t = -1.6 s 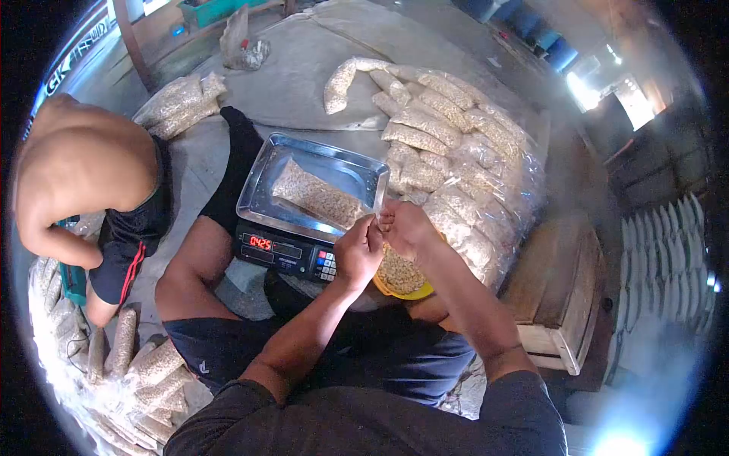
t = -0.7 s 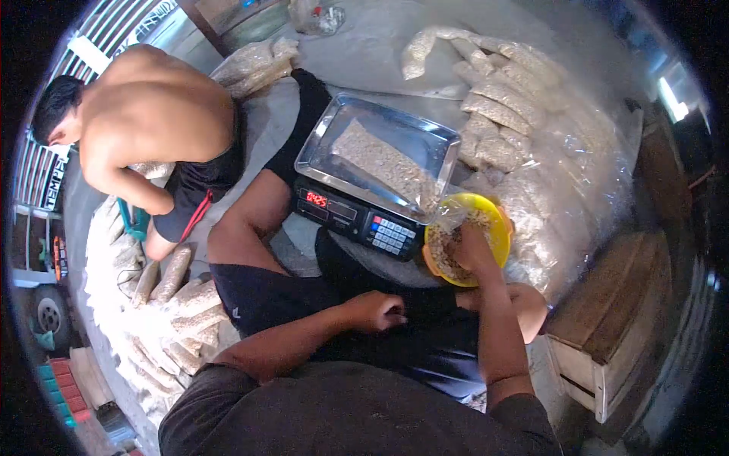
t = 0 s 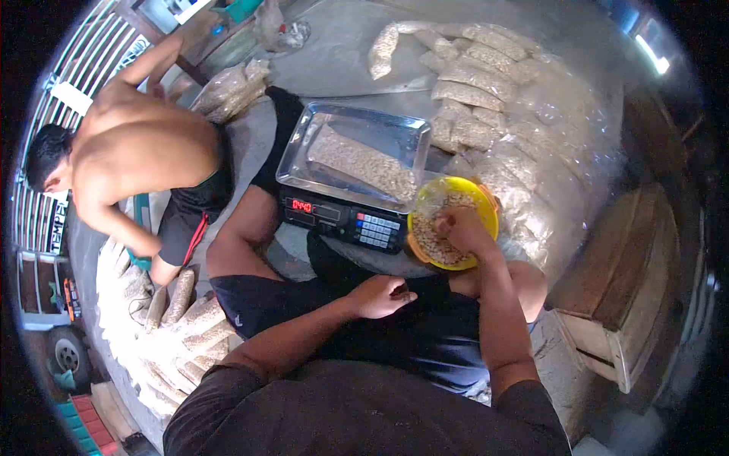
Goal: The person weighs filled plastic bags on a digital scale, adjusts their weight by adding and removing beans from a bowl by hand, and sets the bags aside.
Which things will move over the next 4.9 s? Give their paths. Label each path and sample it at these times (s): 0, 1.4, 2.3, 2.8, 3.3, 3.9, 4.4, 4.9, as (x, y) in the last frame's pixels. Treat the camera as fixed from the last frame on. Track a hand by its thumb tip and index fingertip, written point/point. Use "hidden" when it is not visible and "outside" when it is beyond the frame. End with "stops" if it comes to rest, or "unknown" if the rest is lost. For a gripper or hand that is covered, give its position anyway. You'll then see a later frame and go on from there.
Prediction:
clear plastic bag of beans: hidden hidden hidden hidden (492, 41) (490, 101) (477, 127) (477, 127)
left hand: (413, 298)/(402, 293) (415, 198)/(411, 196) (389, 303)/(383, 302) (381, 279)/(374, 294) (387, 269)/(377, 292) (389, 267)/(390, 282) stops
right hand: (437, 227)/(444, 220) (440, 189)/(441, 173) (462, 134)/(471, 136) (457, 65)/(474, 59) (499, 11)/(499, 7) (564, 108)/(559, 111) (433, 233)/(433, 215) (472, 213)/(468, 215)

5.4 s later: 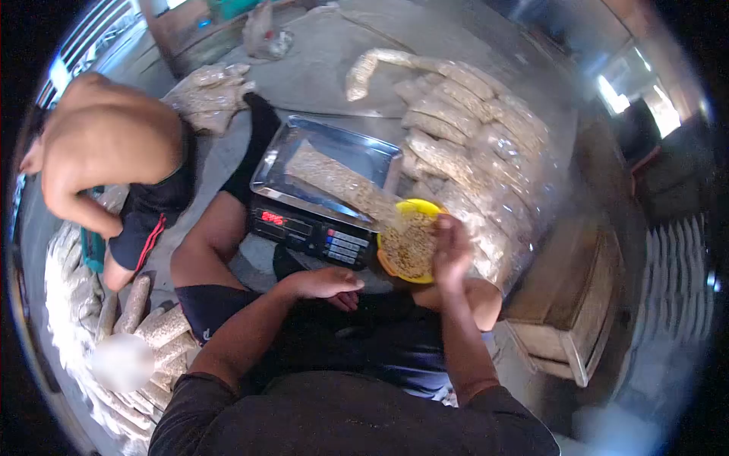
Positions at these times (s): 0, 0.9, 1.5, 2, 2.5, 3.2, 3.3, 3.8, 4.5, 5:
clear plastic bag of beans: (338, 181) (338, 181) (338, 181) (252, 177) (122, 320) (139, 305) stops
clear plastic bag of beans: (440, 156) (440, 156) (436, 154) (443, 158) (437, 151) (349, 154) (337, 164) (345, 173) (341, 170) (347, 176)
left hand: (360, 281)/(357, 292) (382, 289)/(370, 283) (409, 226)/(411, 213) (185, 191)/(191, 181) (63, 319)/(64, 310) (126, 302)/(104, 313) (162, 285)/(139, 283) (381, 324)/(369, 310) (386, 217)/(385, 210) (407, 223)/(405, 220)
right hand: (435, 222)/(434, 214) (496, 184)/(487, 197) (478, 190)/(484, 192) (481, 190)/(483, 202) (516, 150)/(507, 152) (422, 179)/(415, 185) (415, 194)/(410, 197) (407, 233)/(411, 222) (403, 241)/(406, 224) (425, 223)/(424, 223)

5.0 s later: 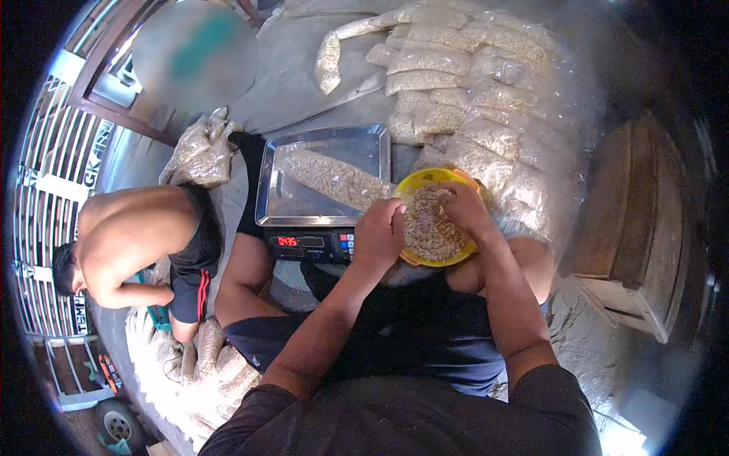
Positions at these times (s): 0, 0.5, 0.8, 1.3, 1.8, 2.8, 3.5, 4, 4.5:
clear plastic bag of beans: (333, 178) (341, 180) (338, 180) (330, 178) (332, 175) (341, 179) (350, 179) (321, 175) (321, 175)
left hand: (401, 209)/(399, 206) (407, 213)/(406, 206) (402, 220)/(403, 213) (356, 204)/(356, 204) (346, 204)/(345, 199) (406, 320)/(404, 317) (310, 184)/(320, 164) (377, 325)/(376, 317) (398, 319)/(389, 312)
right hand: (437, 194)/(439, 194) (423, 200)/(411, 211) (412, 198)/(401, 205) (366, 173)/(351, 187) (373, 173)/(364, 178) (432, 192)/(431, 198) (425, 200)/(422, 191) (422, 210)/(427, 197) (417, 218)/(415, 208)

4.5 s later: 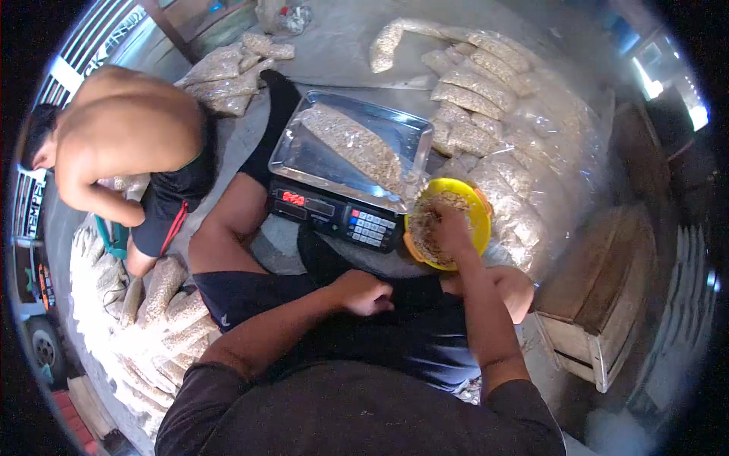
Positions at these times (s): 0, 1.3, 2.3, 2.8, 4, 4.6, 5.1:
clear plastic bag of beans: (355, 146) (346, 136) (345, 108) (365, 149) stops
clear plastic bag of beans: (478, 87) (478, 87) (478, 87) (478, 87) (482, 124) (463, 116) (463, 116)
left hand: (390, 308)/(380, 300) (390, 189)/(399, 175) (293, 47)/(303, 33) (415, 262)/(424, 238) (410, 315)/(395, 313) (407, 319)/(397, 315) (407, 322)/(396, 314)
right hand: (431, 219)/(430, 209) (423, 150)/(424, 150) (389, 5)/(387, 9) (452, 197)/(452, 184) (490, 178)/(507, 165) (425, 233)/(428, 223) (458, 203)/(450, 195)

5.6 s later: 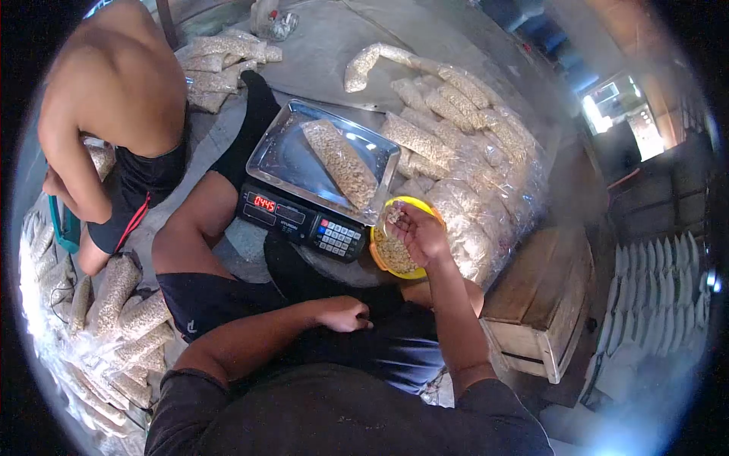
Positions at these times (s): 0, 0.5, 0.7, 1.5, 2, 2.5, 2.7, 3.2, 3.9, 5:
clear plastic bag of beans: (341, 163) (341, 163) (341, 163) (341, 163) (341, 163) (338, 155) (290, 199) (135, 404) (146, 313) (146, 313)
clear plastic bag of beans: (419, 140) (419, 140) (419, 140) (419, 140) (431, 137) (422, 155) (423, 151) (439, 147) (337, 146) (340, 161)
left hand: (371, 327)/(361, 321) (372, 325)/(362, 321) (372, 325)/(360, 321) (374, 321)/(360, 321) (377, 316)/(368, 315) (395, 225)/(397, 220) (317, 153)/(323, 147) (78, 372)/(80, 367) (228, 279)/(212, 251) (391, 230)/(392, 221)
right hand: (411, 207)/(398, 203) (416, 200)/(398, 196) (425, 196)/(402, 193) (463, 165)/(454, 168) (476, 153)/(472, 165) (459, 198)/(461, 199) (460, 191)/(458, 186) (492, 159)/(487, 151) (412, 188)/(399, 194) (399, 234)/(402, 222)

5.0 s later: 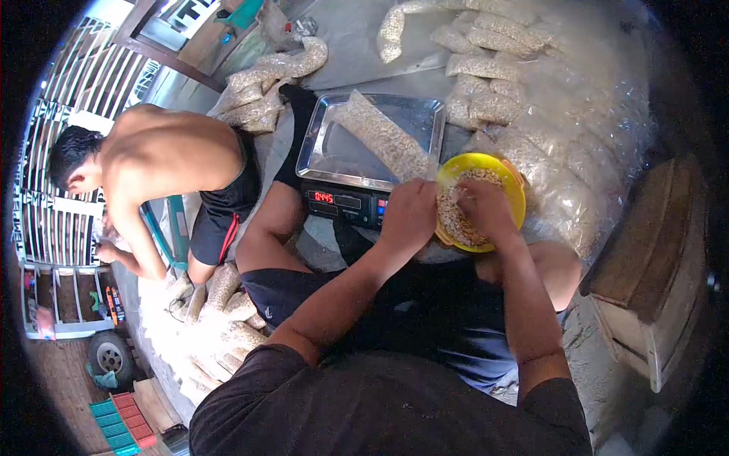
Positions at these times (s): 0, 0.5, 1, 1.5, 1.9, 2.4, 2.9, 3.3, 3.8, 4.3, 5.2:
clear plastic bag of beans: (484, 67) (484, 67) (484, 67) (484, 67) (487, 65) (557, 132) (494, 88) stops
left hand: (436, 200)/(436, 189) (452, 243)/(453, 234) (447, 281)/(442, 273) (402, 297)/(401, 284) (412, 226)/(414, 196) (432, 264)/(430, 215) (427, 289)/(428, 264) (450, 278)/(447, 261) (433, 203)/(430, 196) (426, 196)/(426, 191) (407, 192)/(407, 185)
right hand: (462, 200)/(465, 185) (449, 216)/(453, 202) (492, 176)/(488, 172) (520, 116)/(522, 108) (525, 71)/(536, 69) (565, 12)/(560, 17) (496, 189)/(495, 180) (462, 219)/(460, 211) (476, 188)/(462, 193) (452, 185)/(436, 186) (474, 190)/(484, 180)

